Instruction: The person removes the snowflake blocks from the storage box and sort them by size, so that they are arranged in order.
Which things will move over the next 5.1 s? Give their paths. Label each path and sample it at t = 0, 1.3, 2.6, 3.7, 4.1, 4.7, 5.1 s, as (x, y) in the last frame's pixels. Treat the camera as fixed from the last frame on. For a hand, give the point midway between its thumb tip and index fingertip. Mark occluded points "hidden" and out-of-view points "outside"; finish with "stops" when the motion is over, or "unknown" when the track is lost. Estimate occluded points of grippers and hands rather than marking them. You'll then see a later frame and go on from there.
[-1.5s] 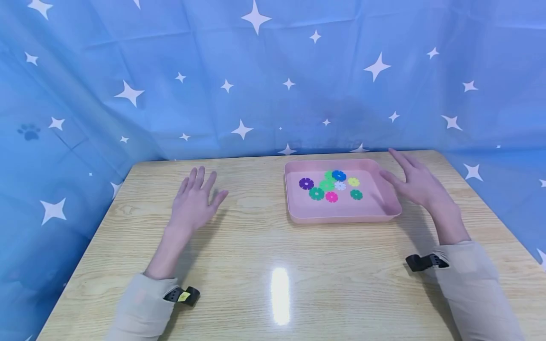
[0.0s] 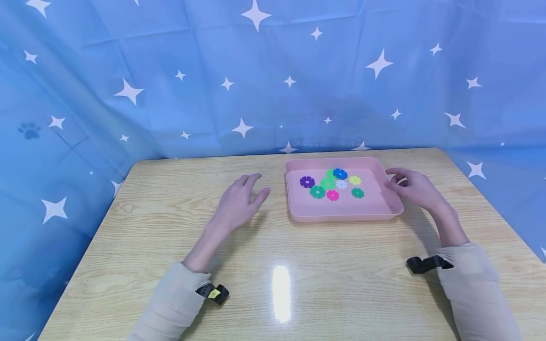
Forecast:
small pink snowflake block: (333, 195) (333, 195) (325, 198) (324, 185) (309, 179) (279, 173) (265, 176)
left hand: (271, 182) (323, 190) (333, 197) (330, 183) (315, 177) (284, 170) (270, 173)

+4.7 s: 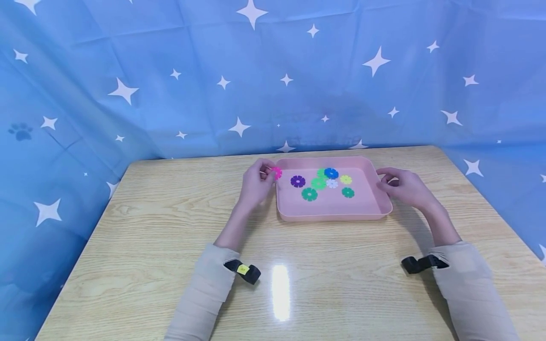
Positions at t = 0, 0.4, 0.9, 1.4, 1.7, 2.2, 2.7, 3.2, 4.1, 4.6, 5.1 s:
small pink snowflake block: (276, 172) (263, 176) (262, 181) (266, 182) stops
left hand: (281, 169) (267, 173) (267, 179) (270, 180) (269, 181) (271, 174) (282, 169) (301, 171) (333, 184) (348, 188) (356, 189)

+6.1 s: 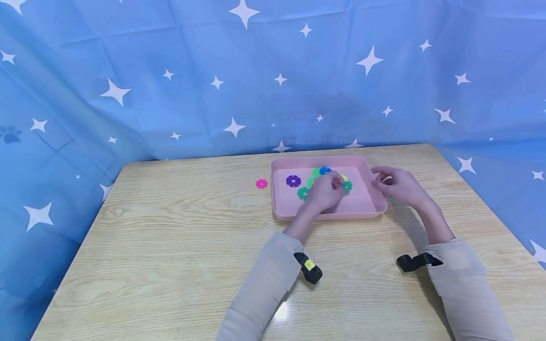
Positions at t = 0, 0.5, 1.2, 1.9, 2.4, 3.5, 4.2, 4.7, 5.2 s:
small green snowflake block: (346, 186) (339, 179) (304, 172) (264, 171) (247, 181) (252, 184) stops
left hand: (351, 187) (342, 180) (308, 169) (268, 169) (252, 178) (254, 181) (261, 174) (281, 171) (303, 173)

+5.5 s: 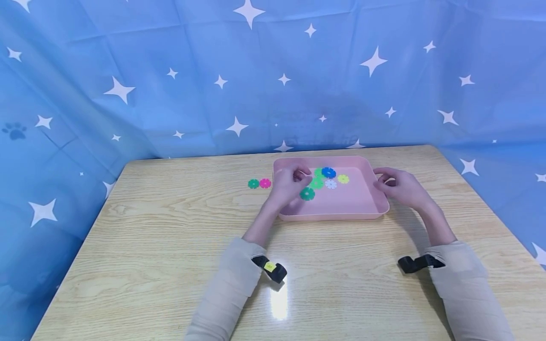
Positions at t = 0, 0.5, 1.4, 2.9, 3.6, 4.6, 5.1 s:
small white snowflake block: (331, 184) (331, 184) (332, 184) (324, 176) (295, 167) (257, 165) (243, 171)
left hand: (317, 176) (336, 182) (339, 184) (328, 174) (299, 164) (261, 161) (247, 167)

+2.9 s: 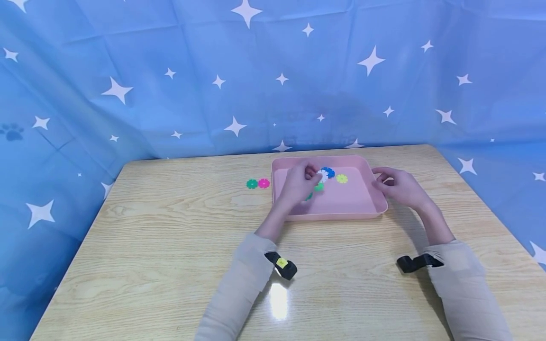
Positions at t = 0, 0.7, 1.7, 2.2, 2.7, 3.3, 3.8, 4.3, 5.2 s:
small white snowflake block: (322, 175) (293, 167) (255, 165) (241, 171) (237, 181) (240, 183) stops
left hand: (326, 174) (297, 164) (260, 161) (246, 167) (243, 178) (246, 180) (246, 181) (246, 181) (276, 167)

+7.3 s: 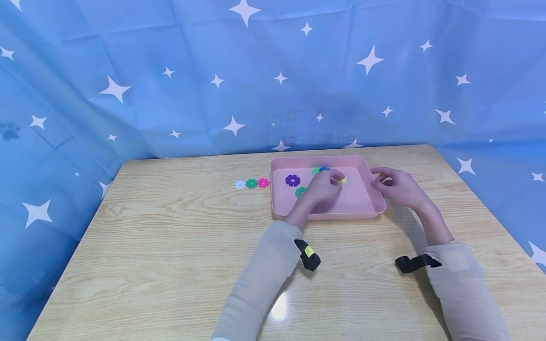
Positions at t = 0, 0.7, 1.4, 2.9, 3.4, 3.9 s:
small yellow snowflake block: (341, 179) (338, 185) (343, 184) (295, 168) (259, 171) (231, 180)
left hand: (350, 182) (346, 183) (353, 179) (303, 163) (265, 167) (238, 177)

